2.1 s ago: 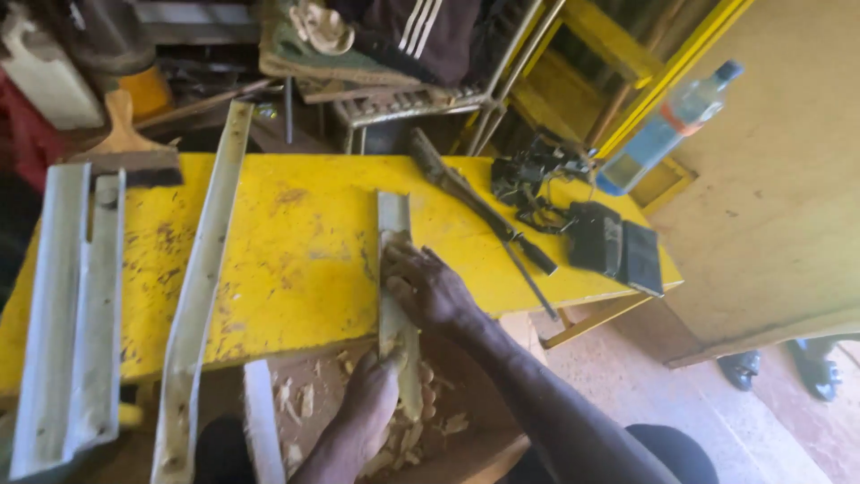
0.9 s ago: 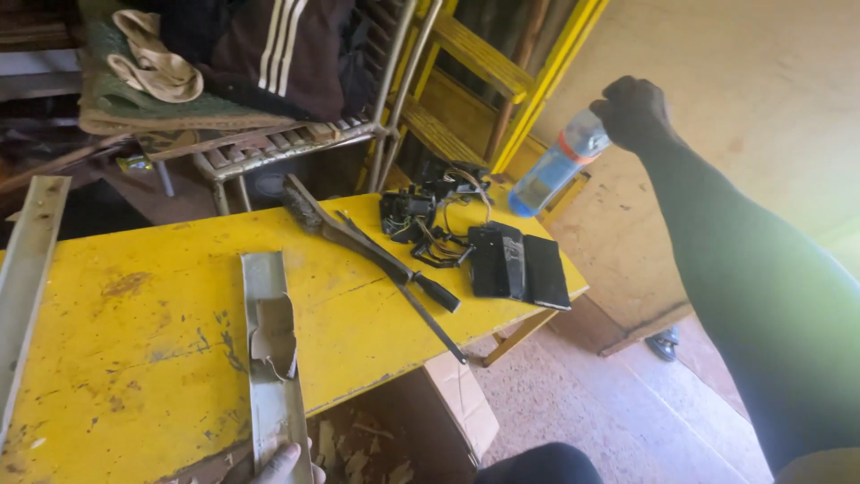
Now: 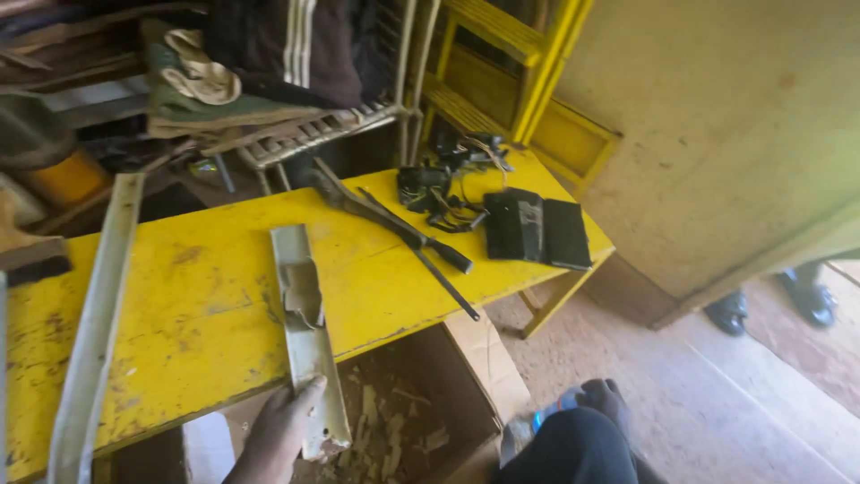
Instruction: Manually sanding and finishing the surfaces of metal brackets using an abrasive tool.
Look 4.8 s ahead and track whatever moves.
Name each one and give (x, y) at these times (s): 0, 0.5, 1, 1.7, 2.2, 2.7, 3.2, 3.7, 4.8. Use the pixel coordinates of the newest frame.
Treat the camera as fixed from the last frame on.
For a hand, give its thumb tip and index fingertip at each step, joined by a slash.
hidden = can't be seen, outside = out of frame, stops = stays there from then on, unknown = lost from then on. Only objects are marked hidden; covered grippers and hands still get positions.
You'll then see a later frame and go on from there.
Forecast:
short metal angle bracket: (309, 342) (303, 344) (303, 346) (303, 346) (312, 349) (319, 347) (306, 361) (302, 361) (295, 347)
folded piece of sandpaper: (302, 294) (302, 294) (300, 301) (320, 293) (306, 271) (323, 327) (364, 330) (350, 347) (308, 314)
left hand: (322, 376)/(326, 374) (311, 384)/(320, 394) (286, 356)/(345, 372) (282, 375)/(332, 399) (283, 366)/(331, 390) (307, 367)/(353, 378) (310, 393)/(333, 389) (329, 416)/(331, 435) (293, 387)/(331, 440)
right hand: (567, 317)/(571, 325) (567, 323)/(572, 318) (291, 323)/(287, 292) (331, 313)/(316, 280) (297, 291)/(300, 288) (327, 312)/(327, 327) (351, 309)/(346, 313) (333, 326)/(331, 329) (313, 281)/(306, 311)

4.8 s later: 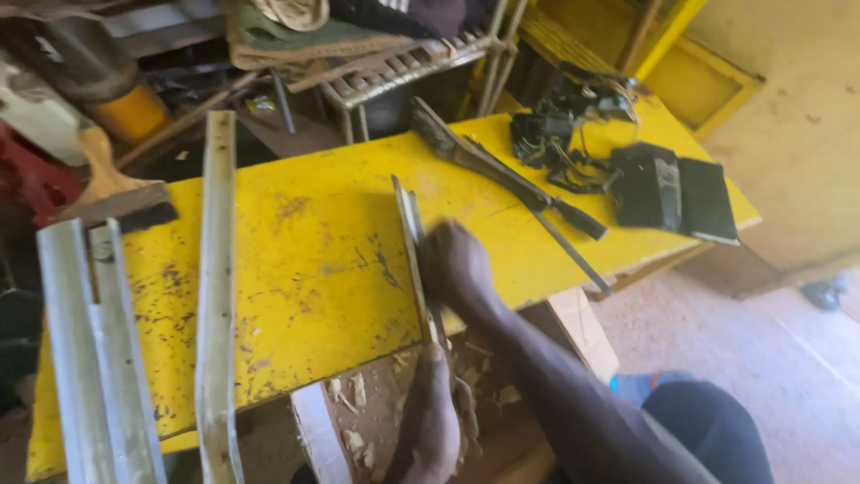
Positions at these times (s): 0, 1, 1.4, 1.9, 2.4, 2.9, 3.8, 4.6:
short metal angle bracket: (426, 302) (435, 315) (409, 299) (421, 300) (417, 314) (415, 286) stops
folded piece of sandpaper: (427, 266) (418, 213) (422, 297) (439, 357) (450, 372) (453, 356) (421, 293) (420, 278)
left hand: (427, 345)/(472, 403) (425, 338)/(472, 403) (407, 323)/(459, 352) (444, 302)/(434, 322) (432, 319)/(457, 336) (410, 321)/(452, 334) (431, 307)/(441, 328) (409, 321)/(446, 324)
right hand: (432, 231)/(428, 264) (421, 197)/(415, 220) (432, 291)/(431, 299) (437, 336)/(441, 333) (428, 279)/(434, 290) (447, 334)/(459, 347) (417, 293)/(428, 293) (421, 256)/(428, 275)

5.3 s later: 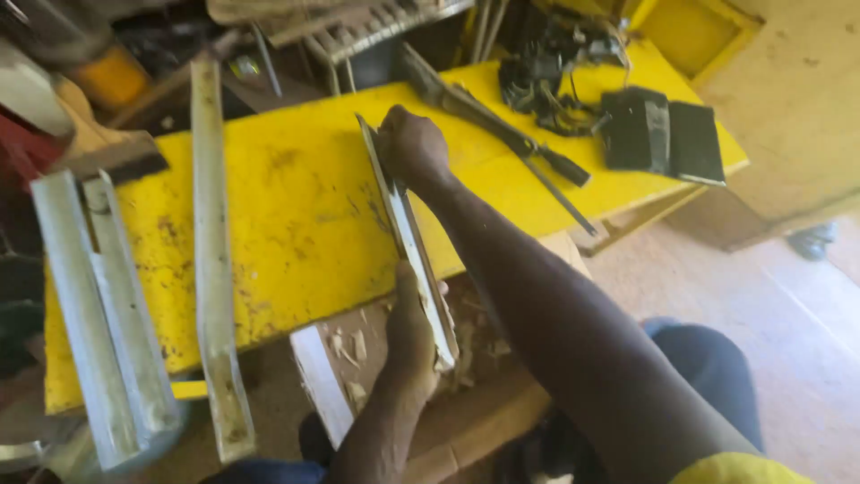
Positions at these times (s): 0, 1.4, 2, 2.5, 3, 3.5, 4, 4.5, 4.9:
short metal angle bracket: (408, 242) (421, 259) (403, 238) (415, 246) (416, 261) (401, 230) (408, 239) (418, 258) (415, 252)
folded piece of sandpaper: (387, 148) (410, 194) (376, 136) (399, 172) (424, 251) (422, 266) (436, 306) (450, 343) (402, 180)
left hand: (400, 278)/(451, 299) (404, 274)/(453, 289) (399, 271)/(452, 291) (406, 270)/(450, 296) (414, 265)/(448, 293) (404, 272)/(444, 285) (404, 272)/(444, 278) (404, 278)/(441, 282) (402, 277)/(442, 287)
right hand: (399, 154)/(400, 163) (401, 168)/(411, 184) (391, 133)/(393, 150) (394, 169)/(406, 178) (418, 226)/(431, 235) (426, 255)/(438, 271) (434, 287)/(446, 297) (438, 300)/(451, 319) (405, 167)/(408, 182)

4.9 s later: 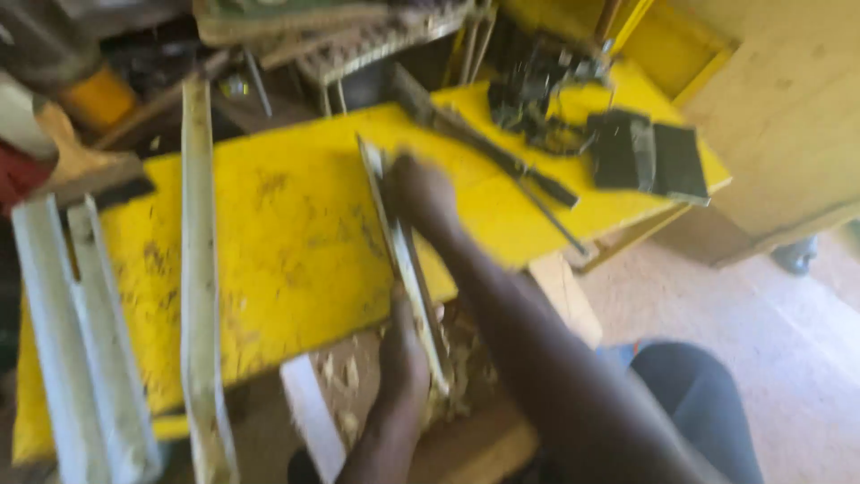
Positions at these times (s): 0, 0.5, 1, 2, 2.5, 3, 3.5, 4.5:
short metal angle bracket: (406, 262) (409, 255) (412, 251) (405, 262) (416, 273) (417, 272) (426, 260) (400, 243)
folded piece of sandpaper: (391, 191) (385, 149) (393, 163) (459, 379) (561, 297) (564, 324) (649, 242) (700, 237)
left hand: (393, 288)/(434, 298) (393, 281)/(448, 302) (398, 272)/(441, 298) (387, 286)/(445, 307) (406, 296)/(396, 305) (401, 308)/(416, 361) (421, 334)/(420, 320) (382, 226)/(391, 214)
right hand: (394, 178)/(397, 193) (390, 140)/(389, 154) (382, 163)/(395, 168) (463, 366)/(462, 366) (575, 259)/(538, 267) (561, 292)/(564, 290) (664, 227)/(682, 201) (714, 210)/(712, 199)

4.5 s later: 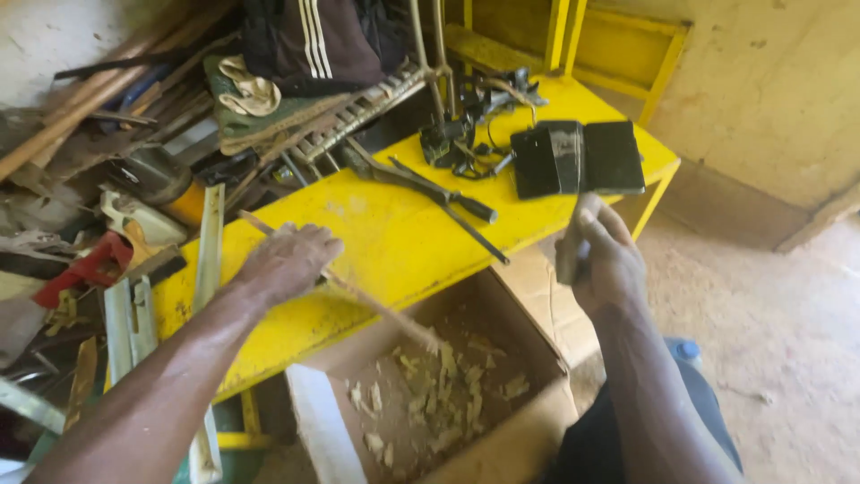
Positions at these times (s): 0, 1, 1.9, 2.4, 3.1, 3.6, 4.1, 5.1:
short metal angle bracket: (339, 282) (317, 367) (315, 346) (324, 342) (327, 342) (328, 342) (339, 339) (334, 345)
folded piece of sandpaper: (576, 239) (371, 368) (352, 344) (361, 346) (338, 325) (348, 328) (353, 322) (333, 302)
left hand: (320, 271)/(326, 260) (289, 367)/(327, 351) (304, 327)/(344, 321) (299, 328)/(343, 324) (308, 328)/(350, 328) (301, 338)/(348, 321) (313, 336)/(353, 333) (312, 335)/(357, 343)
right hand: (580, 212)/(581, 202) (359, 356)/(367, 341) (336, 335)/(351, 321) (338, 330)/(356, 335) (316, 311)/(344, 314) (327, 302)/(354, 316) (332, 292)/(353, 308) (318, 280)/(341, 297)

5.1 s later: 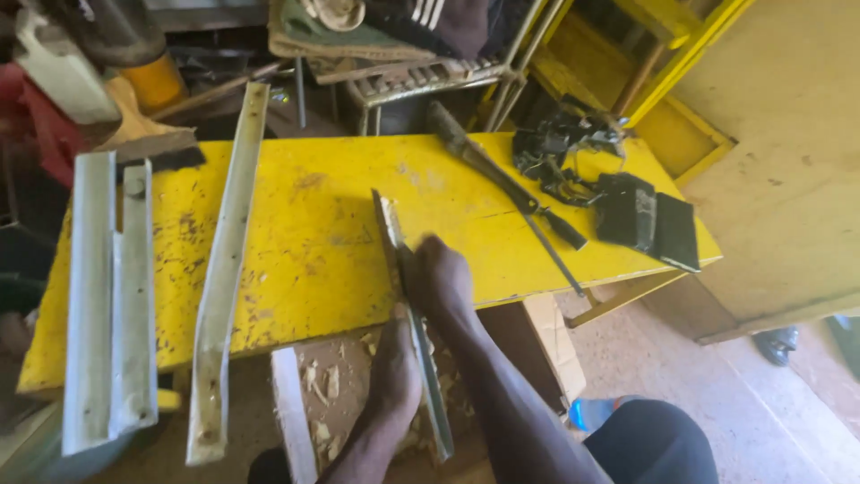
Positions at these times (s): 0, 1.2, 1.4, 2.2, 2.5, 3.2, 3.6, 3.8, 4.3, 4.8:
short metal angle bracket: (413, 323) (412, 327) (413, 322) (415, 325) (420, 318) (418, 318) (415, 322) (417, 322) (414, 340) (413, 334)
folded piece of sandpaper: (410, 273) (404, 263) (419, 314) (421, 308) (411, 232) (431, 251) (471, 287) (479, 287) (512, 360) (525, 358)
left hand: (397, 306)/(433, 327) (393, 307)/(424, 334) (396, 307)/(432, 308) (397, 307)/(421, 313) (397, 303)/(433, 342) (398, 303)/(429, 343) (399, 305)/(431, 338) (402, 299)/(418, 328) (431, 328)/(409, 330) (429, 333)/(401, 335)
right hand: (403, 244)/(419, 270) (398, 232)/(413, 250) (411, 285)/(430, 312) (410, 271)/(426, 293) (402, 213)/(413, 234) (431, 218)/(429, 263) (469, 259)/(442, 267) (485, 259)/(460, 260) (506, 344)/(490, 321) (533, 347)/(503, 311)

